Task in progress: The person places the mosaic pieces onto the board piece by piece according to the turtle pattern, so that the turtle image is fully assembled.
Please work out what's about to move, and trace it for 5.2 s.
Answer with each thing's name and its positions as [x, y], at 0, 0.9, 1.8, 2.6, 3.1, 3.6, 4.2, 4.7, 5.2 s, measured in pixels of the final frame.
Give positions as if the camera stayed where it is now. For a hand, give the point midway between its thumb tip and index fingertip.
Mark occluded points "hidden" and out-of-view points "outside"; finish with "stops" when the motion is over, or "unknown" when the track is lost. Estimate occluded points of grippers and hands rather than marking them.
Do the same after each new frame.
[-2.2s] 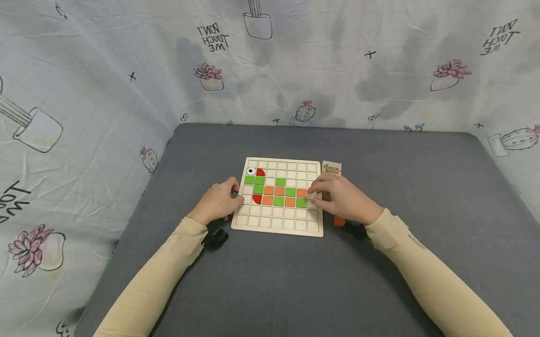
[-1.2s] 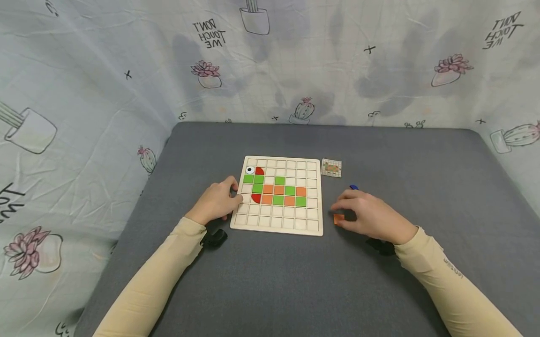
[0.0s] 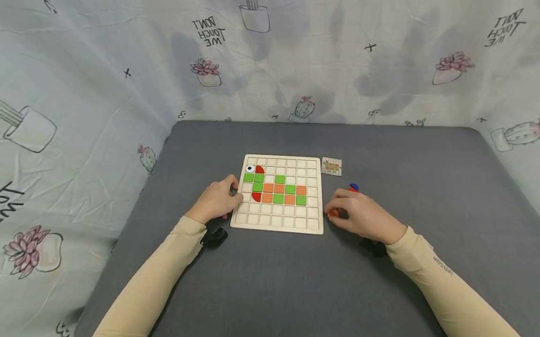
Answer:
orange square tile: [333, 213] [304, 179] [292, 178] stops
right hand: [327, 220] [295, 187] [286, 182] [290, 185] [301, 192] [326, 192] [347, 202] [350, 205] [351, 206]

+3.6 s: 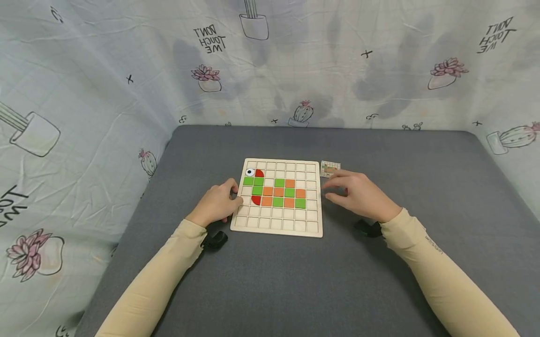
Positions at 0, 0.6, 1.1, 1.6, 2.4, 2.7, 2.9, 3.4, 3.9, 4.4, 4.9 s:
red quarter-circle tile: hidden [352, 200] [351, 204] [351, 204] [351, 207] [346, 205] [332, 200] [298, 188] [276, 180] [269, 180] [268, 183]
right hand: [325, 194] [346, 204] [348, 207] [349, 208] [346, 213] [340, 211] [327, 206] [293, 193] [270, 184] [263, 184] [262, 186]

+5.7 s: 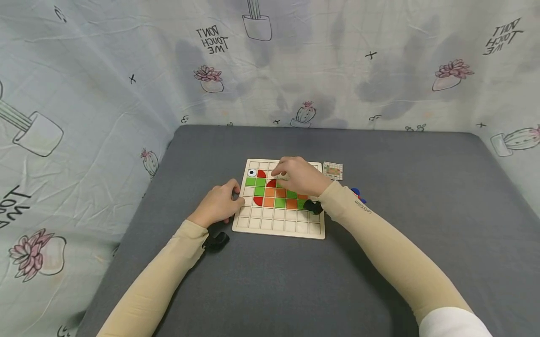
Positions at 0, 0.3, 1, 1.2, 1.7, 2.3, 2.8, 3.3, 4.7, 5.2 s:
red quarter-circle tile: [352, 197] [352, 197] [352, 197] [352, 197] [352, 197] [353, 198] [352, 199] [353, 198] [327, 189] [306, 183]
right hand: [272, 181] [285, 182] [316, 188] [324, 191] [339, 196] [351, 200] [347, 204] [347, 203] [321, 194] [300, 187]

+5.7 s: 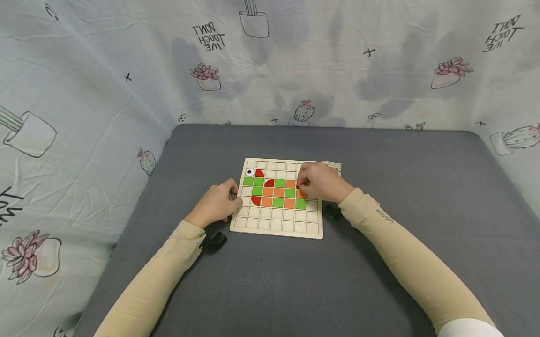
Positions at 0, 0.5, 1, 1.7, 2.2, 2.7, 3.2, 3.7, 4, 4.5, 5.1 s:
blue semicircle tile: hidden hidden hidden [355, 192] [355, 192] [356, 192] [354, 195] [327, 190] [315, 192] stops
right hand: [297, 188] [299, 187] [321, 187] [353, 195] [360, 197] [354, 194] [352, 198] [324, 193] [312, 195] stops

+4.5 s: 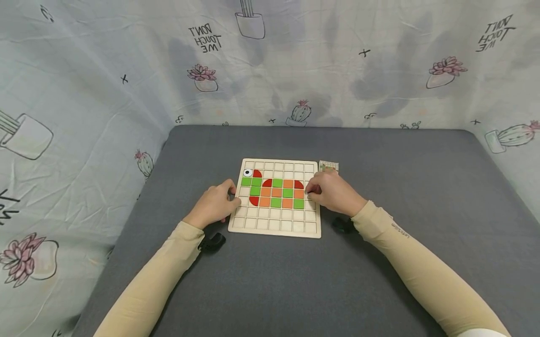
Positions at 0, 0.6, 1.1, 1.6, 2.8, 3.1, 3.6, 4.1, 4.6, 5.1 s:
blue semicircle tile: [357, 204] [357, 204] [357, 204] [357, 204] [354, 208] [350, 208] [330, 208] [298, 205] [269, 209] [263, 214]
right hand: [306, 196] [307, 196] [326, 188] [348, 189] [353, 212] [350, 211] [329, 210] [295, 209] [266, 213] [259, 216]

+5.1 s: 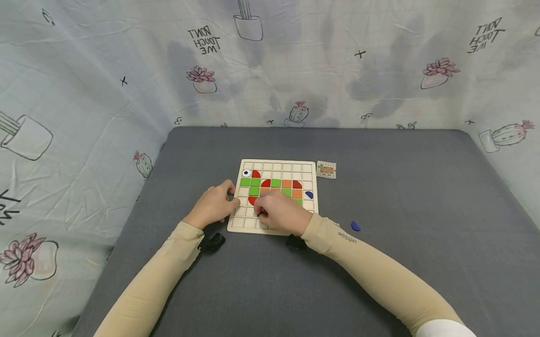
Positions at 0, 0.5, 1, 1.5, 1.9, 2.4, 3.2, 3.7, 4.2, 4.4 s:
blue semicircle tile: [355, 227] [355, 227] [355, 227] [355, 227] [355, 227] [355, 227] [350, 224] [315, 215] [290, 213] [285, 214]
right hand: [257, 215] [257, 218] [269, 215] [308, 214] [338, 214] [354, 223] [343, 231] [309, 222] [284, 218] [280, 218]

